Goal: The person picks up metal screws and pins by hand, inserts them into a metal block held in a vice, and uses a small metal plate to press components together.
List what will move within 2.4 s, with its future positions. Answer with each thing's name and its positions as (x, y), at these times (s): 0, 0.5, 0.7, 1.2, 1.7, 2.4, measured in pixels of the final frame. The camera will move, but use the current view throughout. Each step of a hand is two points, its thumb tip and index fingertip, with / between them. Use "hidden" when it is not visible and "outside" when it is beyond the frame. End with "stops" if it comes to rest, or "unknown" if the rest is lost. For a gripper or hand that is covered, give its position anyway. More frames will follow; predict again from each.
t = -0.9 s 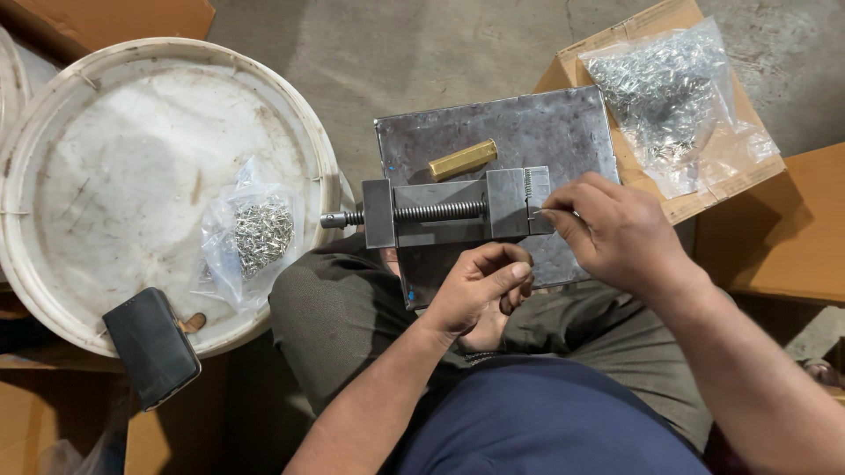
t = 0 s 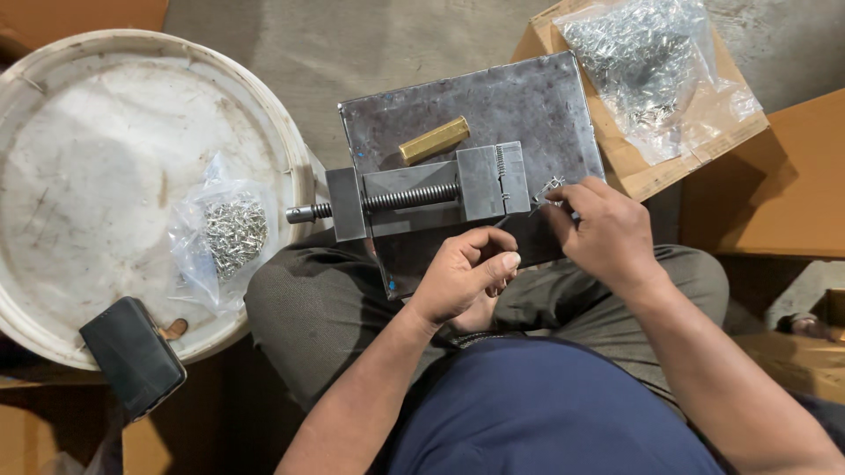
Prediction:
small silver metal pin: (543, 199) (528, 243) (526, 243) (523, 186) (510, 185) (497, 194)
left hand: (512, 258)/(517, 253) (529, 258)/(534, 247) (520, 254)/(529, 258) (528, 262)/(529, 246) (531, 263)/(532, 248) (520, 268)/(522, 254)
right hand: (548, 210)/(552, 200) (538, 233)/(546, 230) (532, 243)/(538, 238) (535, 192)/(539, 184) (523, 190)/(522, 181) (564, 208)/(569, 195)

